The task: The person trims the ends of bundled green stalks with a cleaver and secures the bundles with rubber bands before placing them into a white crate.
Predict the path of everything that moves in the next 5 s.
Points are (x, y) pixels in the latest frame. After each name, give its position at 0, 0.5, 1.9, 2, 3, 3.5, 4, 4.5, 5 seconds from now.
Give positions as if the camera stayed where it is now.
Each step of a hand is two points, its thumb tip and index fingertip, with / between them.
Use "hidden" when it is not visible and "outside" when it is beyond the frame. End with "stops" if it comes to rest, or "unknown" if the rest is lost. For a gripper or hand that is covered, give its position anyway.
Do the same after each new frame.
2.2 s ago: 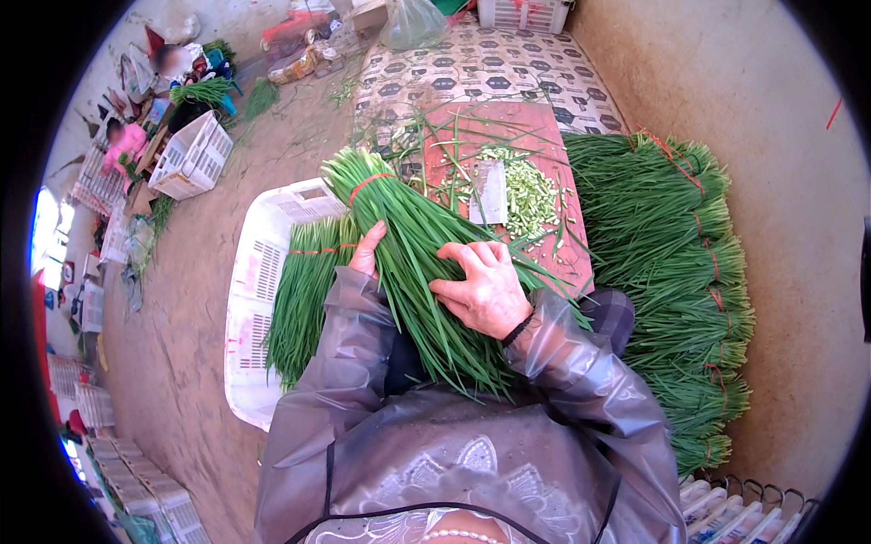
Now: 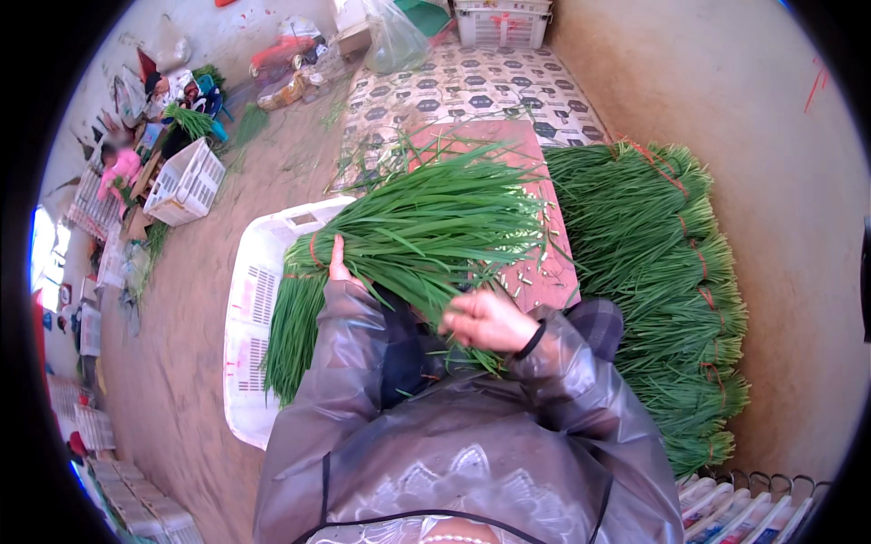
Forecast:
banded bundle of green stalks: (401, 238) (405, 233) (409, 234) (414, 235) (475, 187) (502, 211) (424, 185) (418, 224) (408, 216)
left hand: (338, 233)/(361, 227) (337, 235)/(361, 226) (358, 233)/(374, 225) (357, 232)/(375, 225) (473, 254)/(429, 164) (497, 275)/(474, 151) (448, 202)/(433, 144) (384, 195)/(391, 174) (377, 205)/(386, 186)
right hand: (444, 323)/(445, 333) (486, 353)/(488, 338) (428, 287)/(433, 288) (417, 312)/(422, 312) (456, 209)/(501, 124) (519, 184)/(532, 123) (438, 217)/(471, 108) (510, 190)/(504, 165) (490, 209)/(473, 160)

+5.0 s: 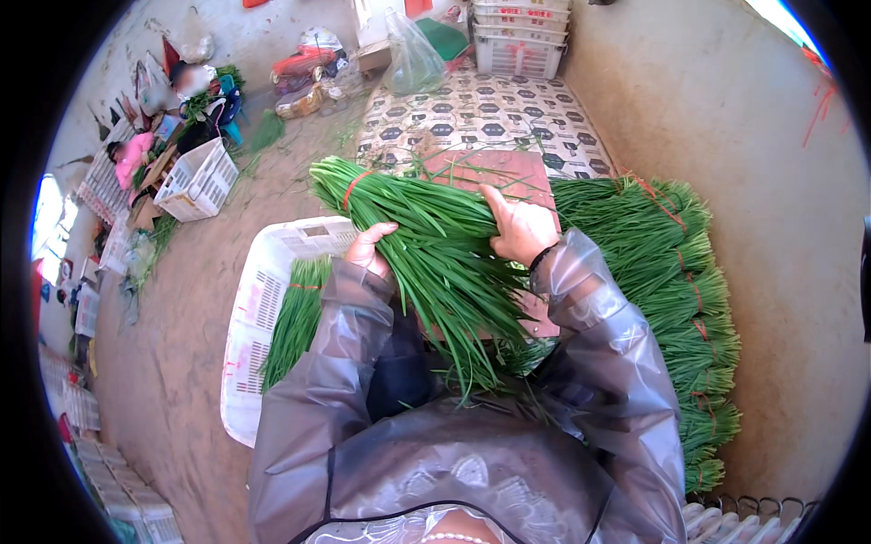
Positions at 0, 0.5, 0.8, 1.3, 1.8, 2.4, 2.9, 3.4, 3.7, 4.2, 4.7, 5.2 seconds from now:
banded bundle of green stalks: (422, 238) (259, 185) (244, 210) (248, 324) (269, 307) (316, 303) (318, 281) (328, 286) (325, 284) (323, 272) (335, 306) (335, 306)
left hand: (394, 225)/(403, 207) (251, 202)/(254, 166) (240, 227)/(223, 159) (288, 373)/(269, 339) (333, 365)/(322, 341) (354, 312)/(351, 301) (347, 309)/(333, 292) (357, 310)/(335, 289) (358, 308)/(338, 288) (391, 279)/(371, 261) (376, 357)/(359, 337) (346, 397)/(344, 394)
right hand: (499, 238)/(487, 190) (370, 184)/(387, 94) (252, 205)/(263, 155) (270, 345)/(280, 326) (321, 324)/(296, 322) (335, 348)/(321, 342) (341, 303)/(335, 297) (372, 302)/(367, 302) (373, 301)/(363, 299) (378, 256)/(359, 247) (444, 263)/(426, 250) (485, 281)/(476, 276)

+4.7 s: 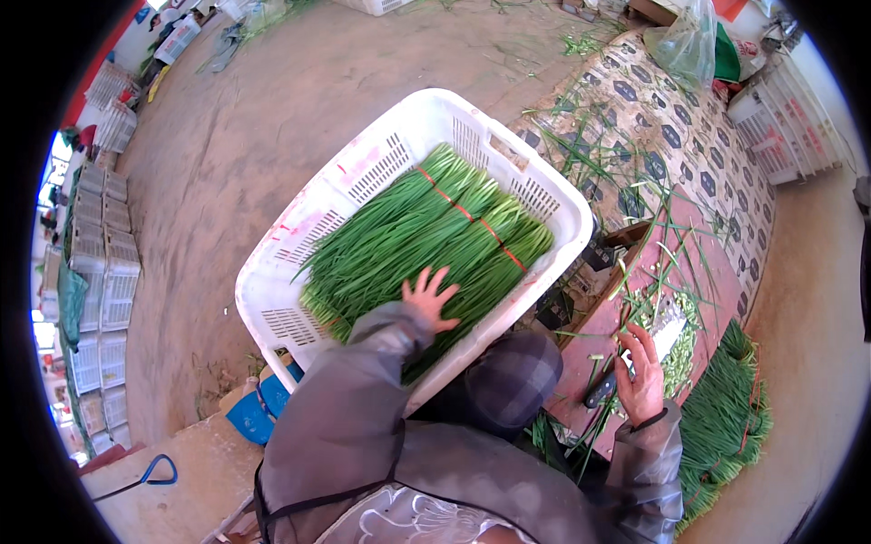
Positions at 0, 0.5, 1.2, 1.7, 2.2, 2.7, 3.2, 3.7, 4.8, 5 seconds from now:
banded bundle of green stalks: outside outside outside outside outside outside outside outside (732, 529) (667, 411)
left hand: (456, 323)/(455, 287) (395, 338)/(393, 328) (460, 295)/(470, 287) (458, 263)/(453, 249) (516, 232)/(507, 220) (547, 229)/(537, 219) (520, 231)/(510, 225) (667, 272)/(658, 267) (679, 366)/(745, 319) (613, 331)/(646, 296)
right hand: (623, 361)/(622, 334) (631, 406)/(629, 394) (628, 448)/(628, 437) (634, 520)/(639, 513) outside outside outside outside (592, 377)/(620, 368) (591, 365)/(629, 351)

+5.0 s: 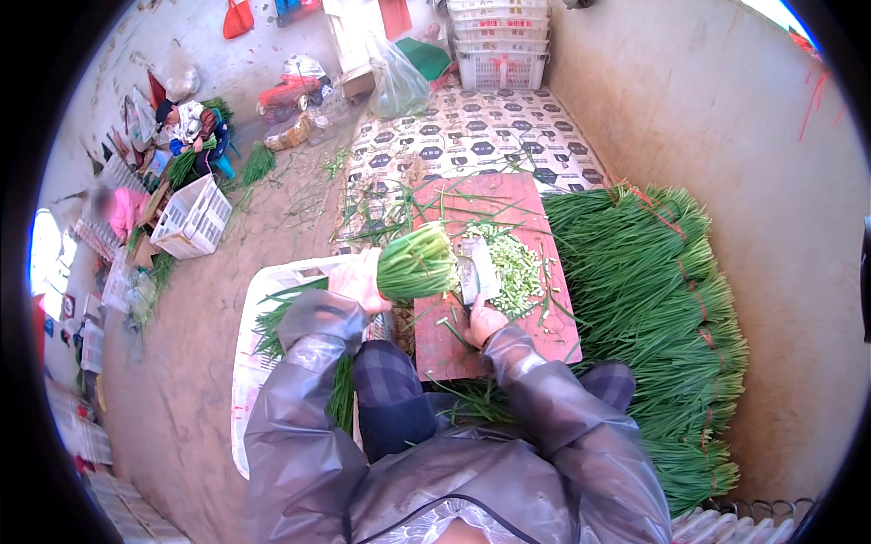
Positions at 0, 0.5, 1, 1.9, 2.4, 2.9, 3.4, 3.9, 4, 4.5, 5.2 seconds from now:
banded bundle of green stalks: (357, 283) (383, 290) (387, 293) (391, 295) (368, 313) (367, 320) (383, 312) (395, 303) stops
black-handled cleaver: (478, 276) (493, 270) (484, 257) (484, 257) (484, 257) (484, 257) (490, 270) (488, 261) stops
left hand: (389, 293)/(380, 259) (409, 308)/(401, 277) (414, 315)/(410, 273) (432, 325)/(418, 268) (443, 328)/(428, 268) (440, 333)/(433, 271) (449, 320)/(445, 263) stops
right hand: (465, 330)/(483, 297) (502, 308)/(507, 285) (441, 287)/(447, 279) (442, 300)/(450, 284) (454, 292)/(464, 288) (468, 277)/(478, 283) (487, 318)/(500, 311) (494, 301)/(499, 278) (494, 292)/(494, 274) (467, 292)/(465, 288) (453, 289)/(456, 285)

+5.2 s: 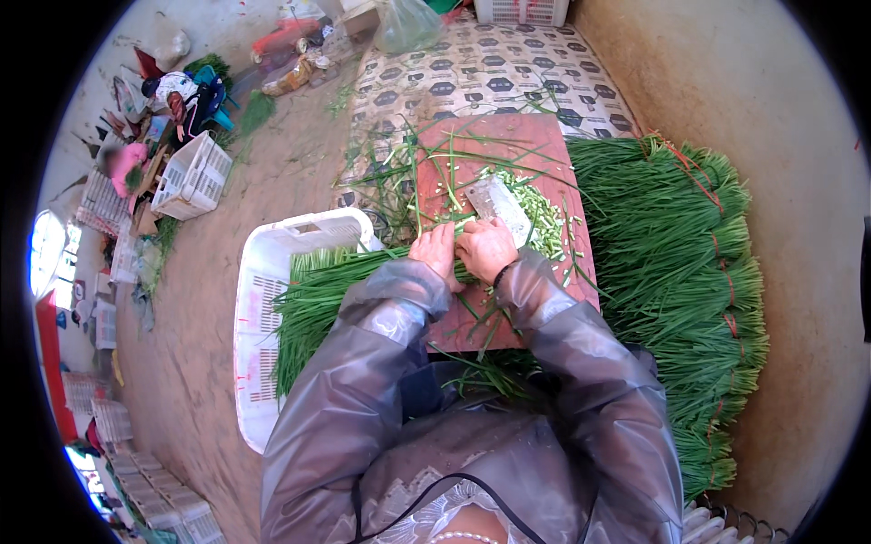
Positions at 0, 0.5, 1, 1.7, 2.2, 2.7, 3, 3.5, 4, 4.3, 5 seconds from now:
banded bundle of green stalks: (395, 269) (398, 265) (404, 264) (399, 265) (397, 266) (401, 268) (402, 265) (400, 268) (399, 266) (394, 266) (352, 272)
black-handled cleaver: (501, 214) (501, 214) (500, 221) (505, 241) (491, 250) (489, 243) (477, 221) (470, 223) (478, 224) (483, 204) (489, 222)
left hand: (459, 280)/(449, 222) (459, 285)/(447, 219) (464, 287)/(452, 222) (462, 280)/(455, 229) (462, 281)/(455, 228) (464, 283)/(459, 229) (461, 279)/(457, 233) (459, 283)/(454, 236) (466, 283)/(459, 227) (427, 291)/(427, 228) (380, 282)/(340, 214)
right hand: (462, 250)/(466, 244) (498, 270)/(505, 264) (510, 263)/(525, 253) (516, 293)/(527, 286) (504, 296)/(516, 297) (503, 285)/(513, 290) (486, 267)/(493, 270) (481, 263)/(488, 267) (498, 248)/(506, 245) (495, 246)/(499, 243) (504, 250)/(520, 250)

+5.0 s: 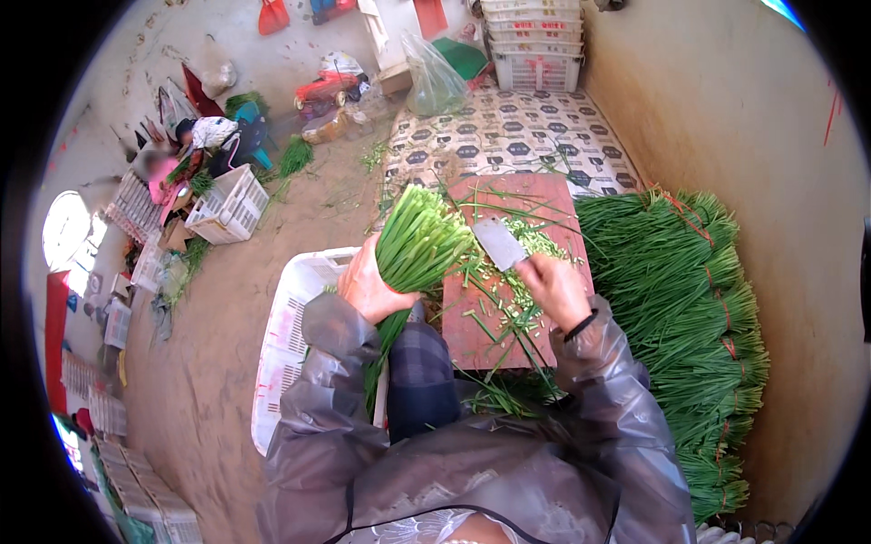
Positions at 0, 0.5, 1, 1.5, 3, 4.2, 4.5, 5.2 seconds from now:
banded bundle of green stalks: (395, 279) (403, 300) (408, 297) (410, 299) (414, 329) (429, 328) (430, 327) (443, 332)
left hand: (416, 288)/(390, 232) (423, 319)/(379, 261) (426, 320)/(379, 263) (431, 319)/(380, 267) (425, 356)/(383, 298) (432, 354)/(398, 299) (433, 354)/(398, 299) (444, 356)/(417, 304)
right hand: (514, 268)/(527, 270) (529, 251)/(521, 264) (492, 272)/(488, 274) (444, 324)/(459, 325) (464, 298)/(472, 305) (494, 313)/(501, 302) (503, 308)/(498, 294) (514, 304)/(516, 297)

